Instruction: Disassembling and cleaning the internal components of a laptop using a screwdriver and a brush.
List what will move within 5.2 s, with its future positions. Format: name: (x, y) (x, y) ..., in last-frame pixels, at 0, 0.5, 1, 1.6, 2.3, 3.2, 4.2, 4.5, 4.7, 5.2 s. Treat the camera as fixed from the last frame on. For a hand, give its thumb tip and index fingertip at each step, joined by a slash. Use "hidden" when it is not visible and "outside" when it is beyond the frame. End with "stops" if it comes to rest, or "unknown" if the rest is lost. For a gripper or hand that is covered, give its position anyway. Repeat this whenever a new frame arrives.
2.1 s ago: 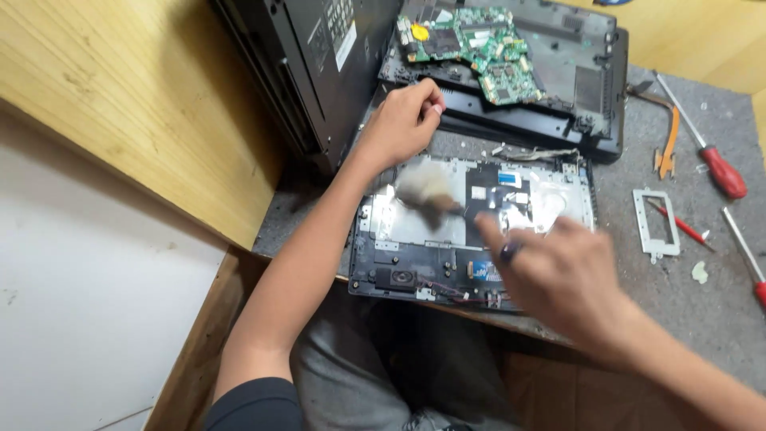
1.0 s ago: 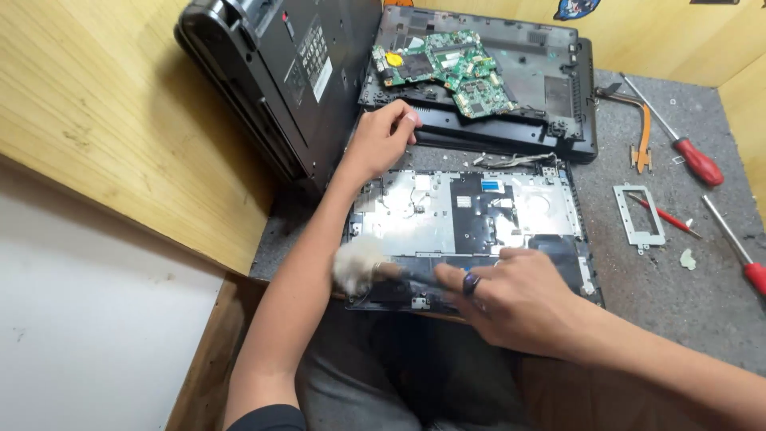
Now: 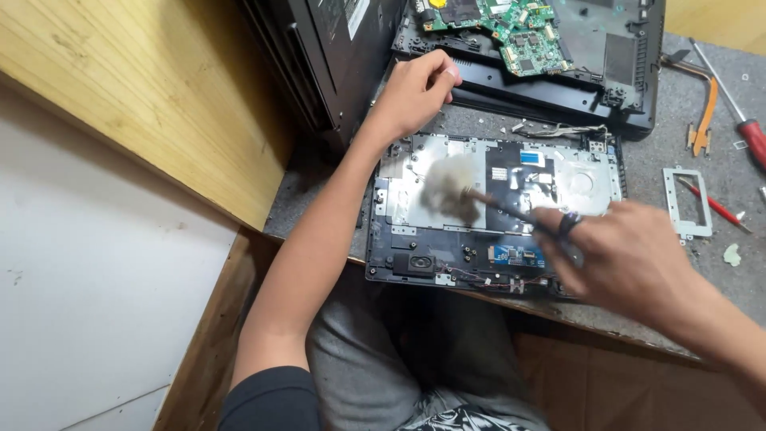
fluffy white-bristled brush with black and yellow handle: (493, 204) (547, 200) (482, 280) (496, 210) (450, 241) (429, 230) (505, 215) (536, 166) (534, 178) (732, 247)
left hand: (449, 76)/(453, 88) (454, 83)/(458, 92) (450, 83)/(454, 90) (454, 89)/(457, 94) (448, 91)/(451, 95) (446, 83)/(454, 87) (451, 86)/(459, 92) (453, 88)/(461, 92) (450, 87)/(458, 92) (459, 92)/(465, 99)
right hand: (551, 233)/(543, 220) (584, 233)/(609, 233) (537, 324)/(521, 298) (558, 237)/(552, 215) (483, 251)/(501, 247) (475, 240)/(483, 246) (520, 242)/(542, 259) (574, 189)/(580, 184) (567, 194)/(570, 193) (761, 274)/outside

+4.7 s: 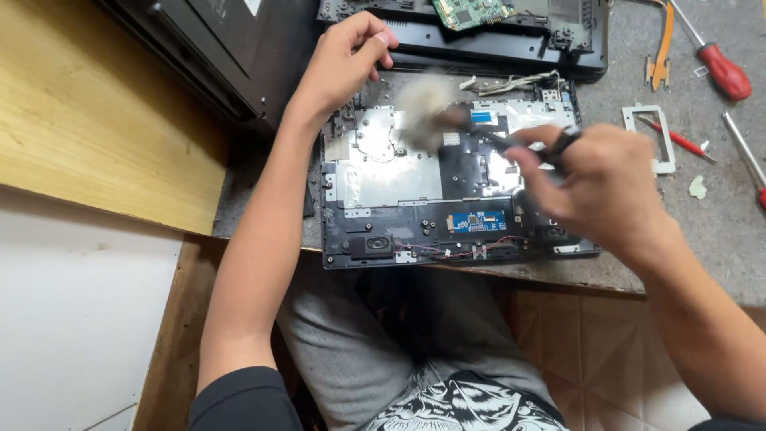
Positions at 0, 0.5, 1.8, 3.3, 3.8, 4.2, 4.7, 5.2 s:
fluffy white-bristled brush with black and yellow handle: (481, 132) (688, 176) (456, 108) (494, 117) (492, 111) (491, 107) (489, 101) (495, 140)
left hand: (382, 42)/(392, 47) (393, 47)/(401, 54) outside (407, 71)/(401, 70) (355, 64)/(348, 69) (354, 62)/(350, 72) (364, 59)/(360, 66) (380, 71)/(375, 75)
right hand: (516, 145)/(519, 143) (717, 200)/(729, 193) (480, 116)/(494, 124) (516, 97)/(516, 103) unknown

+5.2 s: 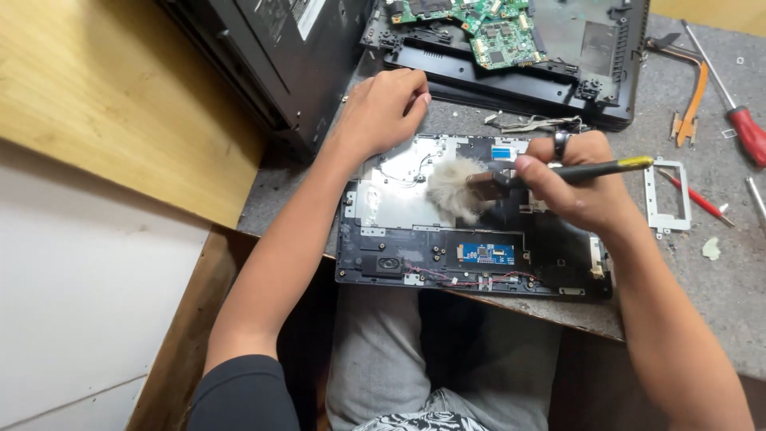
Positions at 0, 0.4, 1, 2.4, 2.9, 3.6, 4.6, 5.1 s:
fluffy white-bristled brush with black and yellow handle: (524, 178) (536, 152) (568, 150) (616, 140) (604, 141) (608, 145) (735, 393) (518, 242)
left hand: (419, 99)/(414, 102) (425, 106)/(416, 113) (465, 82)/(460, 80) (482, 110)/(469, 115) (451, 144)/(449, 147) (430, 159)/(431, 157) unknown
right hand: (526, 161)/(538, 187) (541, 129)/(550, 166) (573, 131)/(574, 152) (634, 112)/(629, 154) (621, 117)/(609, 151) (613, 122)/(613, 145) outside/(762, 390) (515, 210)/(518, 247)

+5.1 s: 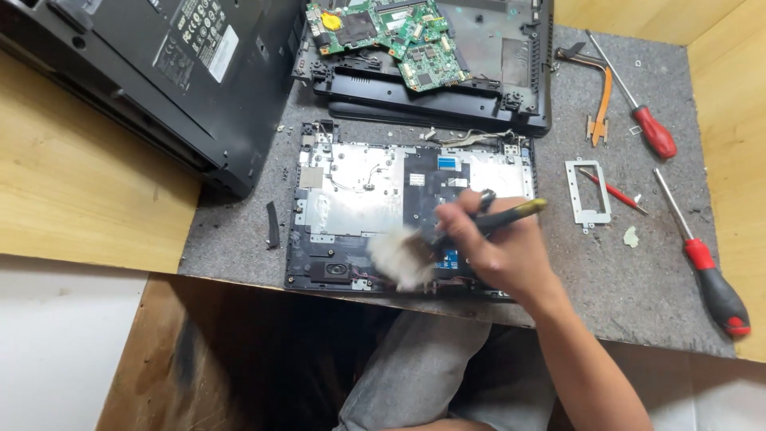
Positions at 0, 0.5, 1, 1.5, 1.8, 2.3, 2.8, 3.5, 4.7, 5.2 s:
fluffy white-bristled brush with black and yellow handle: (452, 237) (455, 201) (481, 157) (488, 156) (490, 158) (528, 144) (524, 169) (500, 244) (533, 181) (549, 169)
black laptop palmrest chassis with silver plate: (412, 215) (412, 215) (426, 218) (423, 215) (423, 216) (430, 216) (430, 225) (422, 228) stops
gray laptop display cable: (481, 139) (481, 139) (481, 139) (481, 139) (481, 139) (481, 139) (481, 139) (481, 139) (489, 143) (466, 148)
right hand: (445, 208)/(454, 243) (444, 193)/(463, 203) (469, 143)/(472, 157) (480, 142)/(480, 159) (489, 141)/(486, 159) (528, 121)/(528, 149) (514, 143)/(530, 173) (484, 228)/(500, 253) (532, 150)/(523, 185) (566, 132)/(530, 163)

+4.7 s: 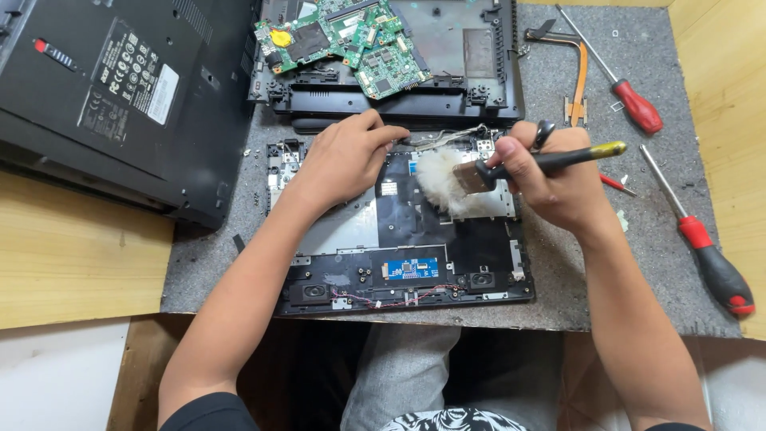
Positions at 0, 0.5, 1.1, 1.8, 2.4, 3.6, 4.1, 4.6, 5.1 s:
fluffy white-bristled brush with black and yellow handle: (507, 168) (525, 152) (601, 105) (574, 108) (560, 111) (589, 142) (541, 156) (522, 182) (543, 155)
gray laptop display cable: (443, 138) (418, 145) (443, 130) (462, 137) (464, 138) (474, 141) (463, 133) (461, 141) (459, 135)
left hand: (385, 142)/(401, 139) (389, 147)/(392, 147) (386, 136)/(386, 128) (415, 159)/(428, 132) (436, 153)/(443, 128) (456, 150)/(431, 139) (443, 154)/(435, 139) (440, 153)/(438, 142) (441, 150)/(434, 134)
right hand: (501, 135)/(497, 172) (537, 110)/(504, 147) (658, 82)/(607, 96) (597, 87)/(575, 93) (581, 90)/(561, 97) (635, 95)/(582, 129) (540, 115)/(527, 154) (518, 137)/(508, 180) (554, 117)/(535, 154)

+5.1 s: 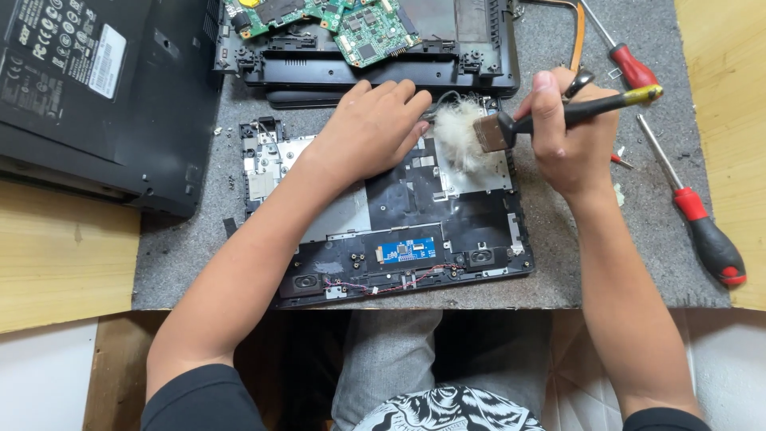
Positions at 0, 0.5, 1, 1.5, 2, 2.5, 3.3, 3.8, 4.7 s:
fluffy white-bristled brush with black and yellow handle: (531, 123) (551, 116) (572, 115) (584, 116) (566, 120) (505, 164) (520, 135) (521, 133) (571, 102)
left hand: (423, 122)/(415, 105) (419, 122)/(413, 106) (417, 121)/(407, 107) (416, 129)/(406, 112) (410, 129)/(407, 112) (403, 136)/(408, 114) (412, 132)/(403, 119) (411, 139)/(401, 121) (433, 169)/(403, 122)
right hand: (543, 81)/(522, 123) (566, 74)/(540, 114) (583, 72)/(558, 116) (602, 66)/(573, 113) (567, 79)/(554, 119) (492, 128)/(487, 171) (519, 97)/(508, 131) (529, 93)/(516, 124) (597, 55)/(563, 91)

